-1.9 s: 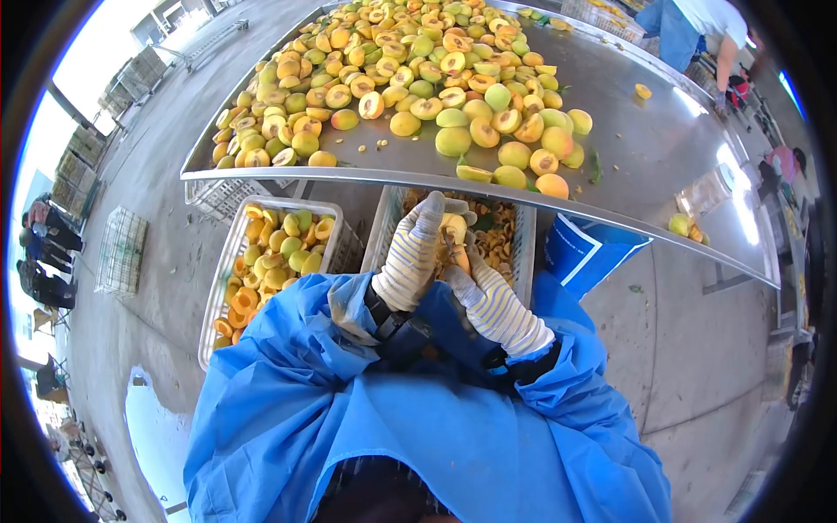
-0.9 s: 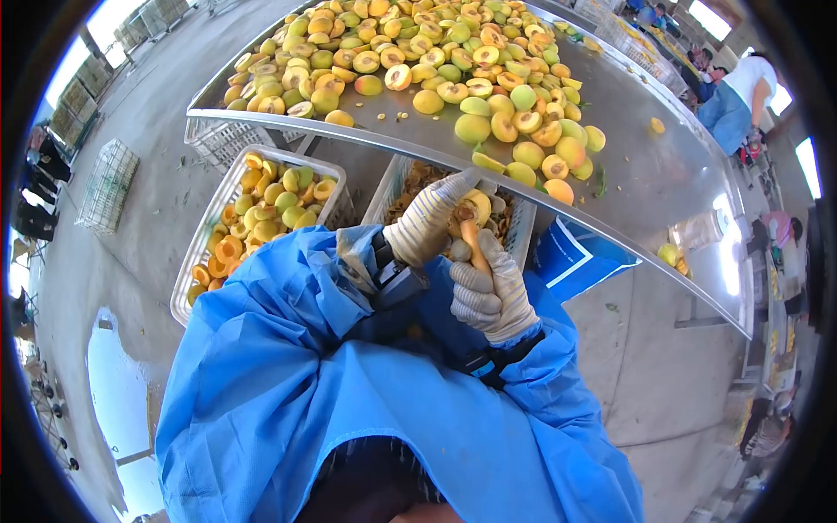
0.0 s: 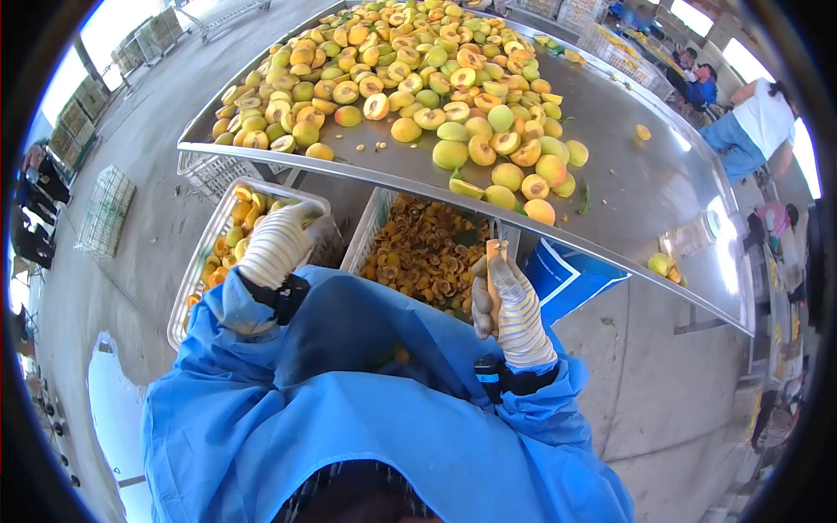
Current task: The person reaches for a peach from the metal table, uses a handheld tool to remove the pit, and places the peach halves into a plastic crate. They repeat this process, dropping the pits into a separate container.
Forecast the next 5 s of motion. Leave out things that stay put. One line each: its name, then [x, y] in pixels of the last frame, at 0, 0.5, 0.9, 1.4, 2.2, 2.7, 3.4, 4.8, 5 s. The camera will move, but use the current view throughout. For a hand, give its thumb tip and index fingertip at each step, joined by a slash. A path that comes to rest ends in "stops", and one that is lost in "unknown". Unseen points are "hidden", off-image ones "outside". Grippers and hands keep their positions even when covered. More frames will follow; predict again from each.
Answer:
wooden-handled pitting tool: [494, 256] [510, 247] [511, 249] [461, 262] [460, 265] [442, 277] [464, 286] [471, 255] [462, 262]
yellow-green peach half: [466, 188] [468, 181] [471, 174] [448, 238] [450, 239] [447, 246] hidden hidden hidden
orange peach half: [481, 150] [481, 150] [481, 150] [481, 150] [481, 150] [481, 150] [481, 150] [435, 218] [444, 237]
left hand: [327, 224]/[320, 215] [489, 184]/[443, 192] [475, 170]/[476, 158] [427, 201]/[459, 216] [434, 210]/[456, 217] [434, 202]/[462, 232] [300, 231]/[293, 228] [414, 176]/[447, 189] [430, 187]/[462, 214]
right hand: [500, 257]/[478, 271] [513, 249]/[489, 261] [511, 252]/[489, 260] [448, 274]/[467, 271] [450, 278]/[452, 278] [453, 274]/[435, 302] [461, 299]/[472, 270] [458, 270]/[470, 250] [453, 276]/[469, 257]

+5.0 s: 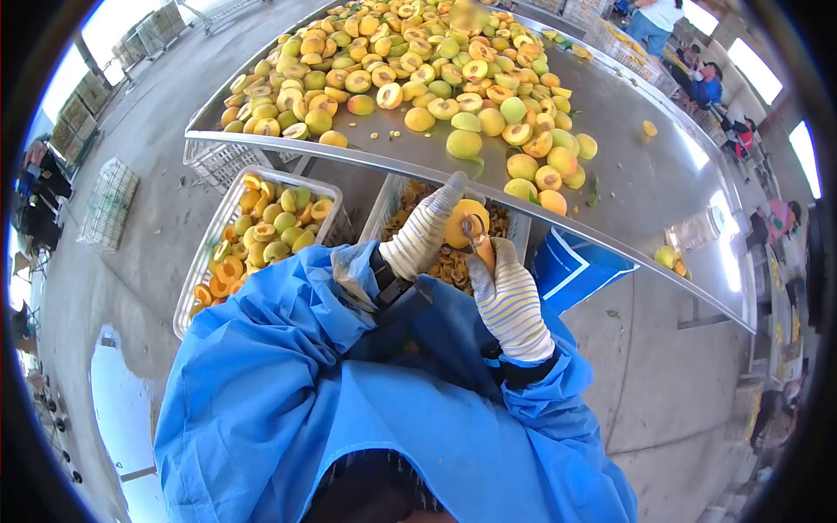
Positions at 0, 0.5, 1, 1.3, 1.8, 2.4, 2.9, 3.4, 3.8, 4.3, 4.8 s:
wooden-handled pitting tool: [483, 247] [470, 263] [481, 259] [477, 258] [474, 255] [490, 260] [516, 247] [520, 244] [491, 243] [475, 255] [470, 253]
orange peach half: [466, 222] [463, 238] [480, 228] [476, 231] [485, 223] hidden hidden hidden hidden hidden hidden
green-skinned orange peach half: [521, 190] [521, 190] [521, 190] [521, 190] [521, 190] [521, 190] [505, 173] [486, 153] [470, 219] [470, 231] [472, 229]
left hand: [453, 173]/[481, 201] [460, 186]/[476, 229] [477, 201]/[493, 214] [470, 188]/[496, 217] [473, 179]/[504, 206] [306, 219]/[293, 204] [542, 200]/[524, 168] [471, 123]/[494, 134] [460, 171]/[488, 196] [472, 182]/[487, 220] [466, 185]/[487, 212]
right hand: [474, 261]/[488, 243] [463, 276]/[481, 264] [471, 268]/[471, 261] [480, 257]/[467, 276] [493, 248]/[467, 271] [483, 274]/[492, 270] [508, 258]/[506, 259] [510, 255]/[503, 258] [481, 255]/[492, 250] [467, 270]/[477, 263] [462, 268]/[463, 261]

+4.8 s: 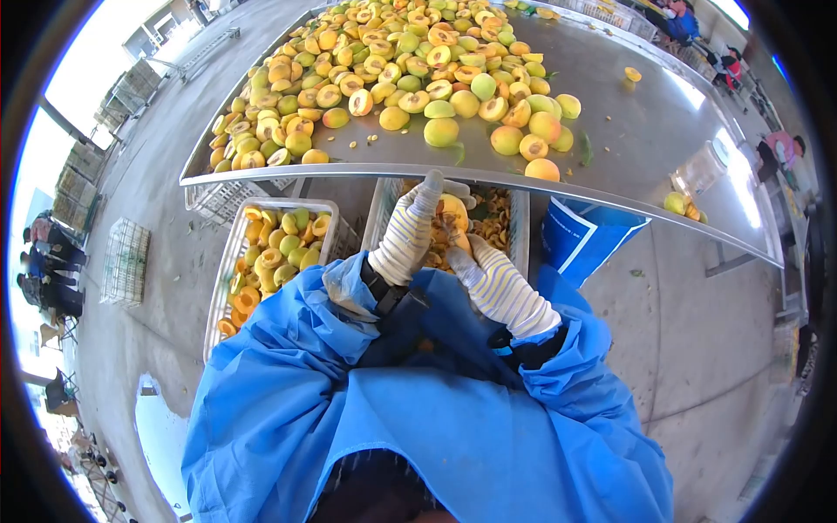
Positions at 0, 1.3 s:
right hand: [451, 256]/[454, 249] [450, 242]/[440, 271]

